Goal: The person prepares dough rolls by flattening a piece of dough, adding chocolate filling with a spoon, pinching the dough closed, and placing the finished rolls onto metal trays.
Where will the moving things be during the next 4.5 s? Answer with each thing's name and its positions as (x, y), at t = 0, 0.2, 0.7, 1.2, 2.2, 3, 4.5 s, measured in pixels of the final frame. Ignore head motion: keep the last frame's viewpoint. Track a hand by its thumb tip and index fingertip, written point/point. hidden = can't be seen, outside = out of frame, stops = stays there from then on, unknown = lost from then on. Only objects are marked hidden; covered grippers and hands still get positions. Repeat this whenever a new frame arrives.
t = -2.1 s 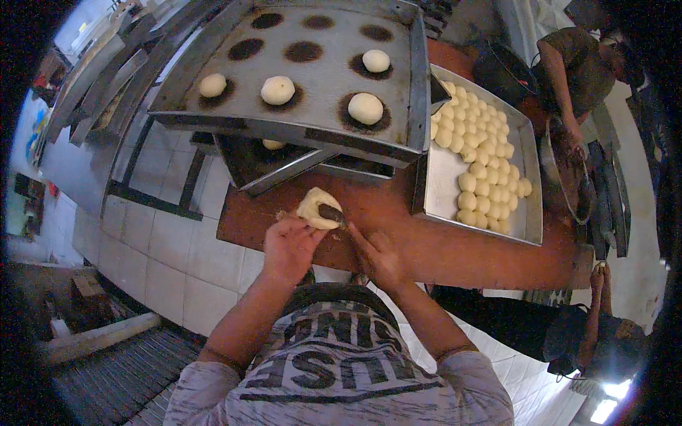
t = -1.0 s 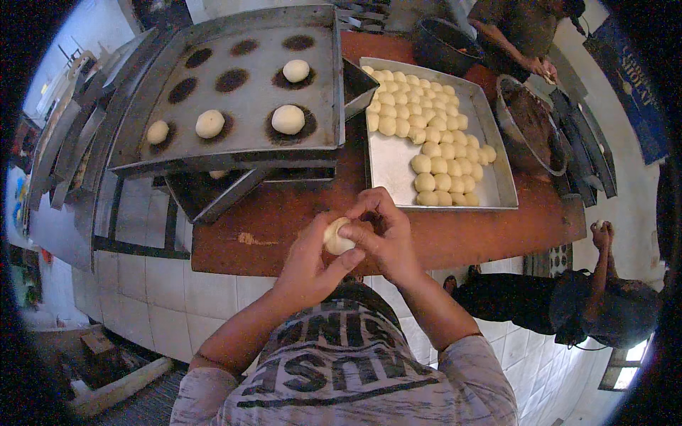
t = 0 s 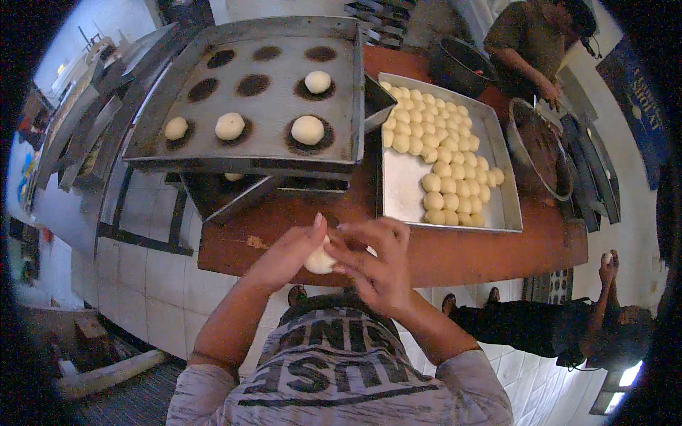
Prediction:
metal spoon: hidden (354, 236) (354, 236) (354, 236) (351, 240) (542, 163) (307, 244)
pale dough ball: (321, 257) (310, 267) (276, 229) (244, 19) (258, 80) stops
pale dough ball: hidden hidden hidden hidden (414, 123) (397, 149) (279, 242)
left hand: (321, 215)/(349, 232) (293, 184)/(352, 195) (312, 214)/(293, 216) (199, 118)/(190, 96) (392, 105)/(404, 86) (395, 145)/(392, 135) (278, 245)/(284, 237)
right hand: (344, 262)/(338, 244) (320, 286)/(322, 277) (322, 222)/(317, 197) (232, 26)/outside (359, 249)/(358, 235) (549, 169)/(548, 173) (323, 260)/(317, 247)

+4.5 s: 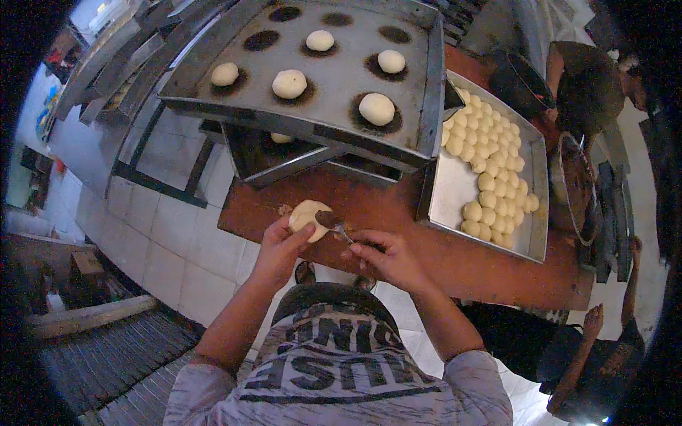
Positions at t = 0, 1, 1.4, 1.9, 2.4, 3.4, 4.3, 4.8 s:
metal spoon: (339, 228) hidden hidden hidden hidden (340, 231) (421, 254) (448, 261)
pale dough ball: (309, 219) (369, 227) (369, 240) (368, 241) (342, 262) outside (251, 37) (251, 37)
left hand: (308, 224)/(316, 215) (369, 225)/(374, 204) (377, 240)/(376, 232) (366, 221)/(377, 228) (271, 182)/(363, 174) (245, 221)/(234, 205) (291, 248)/(297, 243) (461, 202)/(467, 187)
right hand: (353, 250)/(349, 233) (377, 245)/(378, 220) (381, 236)/(381, 221) (375, 238)/(374, 222) (355, 274)/(361, 264) outside (373, 243)/(376, 227) (453, 274)/(448, 267)

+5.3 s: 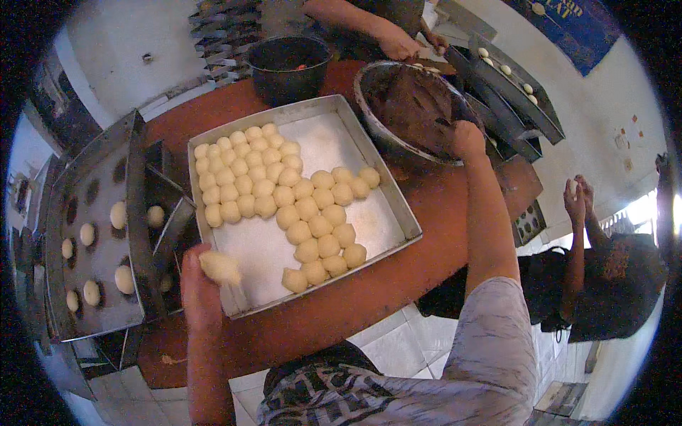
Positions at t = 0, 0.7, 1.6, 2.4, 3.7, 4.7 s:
metal spoon: (452, 126) (393, 170) (192, 344) hidden hidden (206, 346)
pale dough ball: (220, 267) (217, 315) (166, 361) (173, 369) (177, 395) (56, 184)
left hand: (207, 262)/(204, 243) (224, 318)/(221, 301) (168, 373)/(164, 353) (158, 355)/(171, 345) (118, 366)/(157, 323) (186, 355)/(178, 351)
right hand: (458, 130)/(458, 131) (407, 187)/(400, 186) (219, 362)/(191, 353) (197, 379)/(189, 370) (192, 397)/(193, 392) (67, 172)/(69, 137)

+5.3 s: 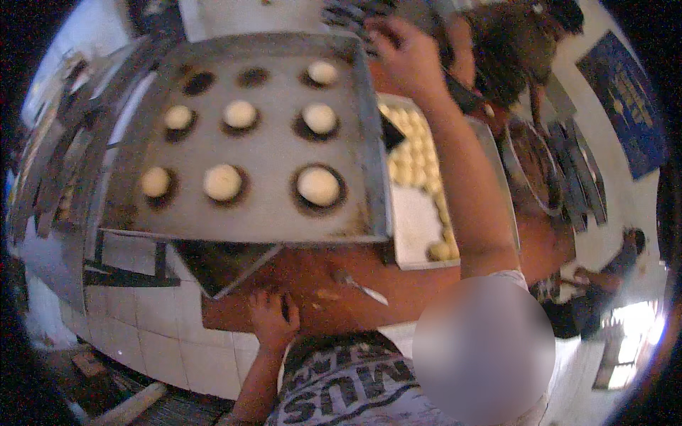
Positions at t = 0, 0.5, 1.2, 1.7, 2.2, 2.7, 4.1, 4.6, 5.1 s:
metal spoon: (362, 289) (362, 289) (502, 205) (542, 172) (543, 187) (366, 286) (354, 292) stops
pale dough ball: hidden (441, 225) (300, 313) (346, 287) (350, 275) (343, 294) (330, 302) (341, 310) (336, 319)
left hand: (286, 301)/(280, 293) (284, 297)/(281, 290) (313, 324)/(316, 308) (354, 286)/(347, 275) (359, 274)/(353, 260) (346, 293)/(344, 285) (326, 299)/(332, 283) (325, 293)/(339, 291) (332, 296)/(348, 299)
right hand: (376, 43)/(376, 33) (440, 232)/(440, 223) (373, 299)/(367, 286) (546, 181)/(545, 180) (542, 187)/(541, 188) (372, 296)/(364, 287) (351, 326)/(346, 309) (357, 314)/(356, 302) (356, 326)/(355, 310)

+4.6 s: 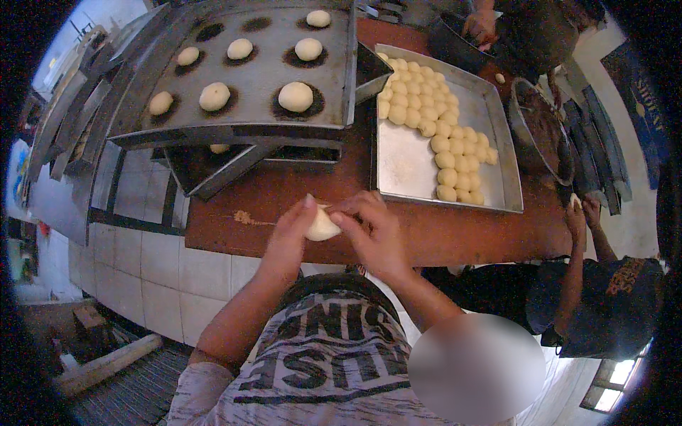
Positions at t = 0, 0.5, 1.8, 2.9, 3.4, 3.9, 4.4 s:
metal spoon: (344, 224) (344, 224) (344, 224) (344, 224) (322, 208) (476, 165) (547, 146)
pale dough ball: (322, 224) (315, 232) (244, 4) (255, 16) stops
pale dough ball: hidden hidden hidden (456, 150) (255, 243) (300, 210) (318, 208)
left hand: (305, 199)/(323, 207) (312, 202)/(332, 218) (278, 228)/(264, 217) (259, 224)/(252, 213) (256, 238)/(265, 223) (305, 211)/(309, 202) (331, 213)/(319, 198)
right hand: (335, 225)/(336, 212) (332, 238)/(332, 217) (246, 7)/outside (452, 154)/(457, 144) (340, 220)/(342, 211) (509, 152)/(506, 147) (551, 156)/(551, 157)

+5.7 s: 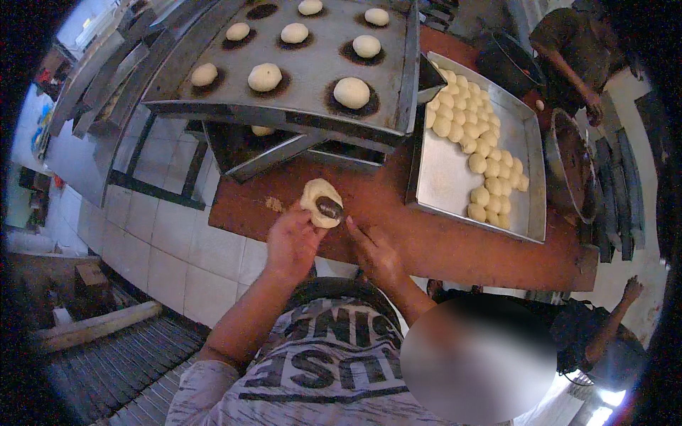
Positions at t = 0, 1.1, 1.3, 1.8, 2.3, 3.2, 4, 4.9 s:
metal spoon: (336, 213) (406, 240) (406, 240) (406, 240) (406, 240) hidden hidden hidden
pale dough ball: (321, 202) (365, 234) (352, 230) (346, 256) (327, 235) outside outside hidden
left hand: (309, 218)/(314, 195) (368, 224)/(369, 221) (349, 203)/(367, 215) (348, 210)/(366, 228) (367, 246)/(358, 204) (284, 202)/(272, 191) (281, 221)/(276, 204) (360, 352)/(370, 352)
right hand: (361, 249)/(350, 222) (379, 232)/(376, 218) (374, 238)/(373, 226) (365, 262)/(365, 245) (354, 231)/(350, 230) outside outside outside

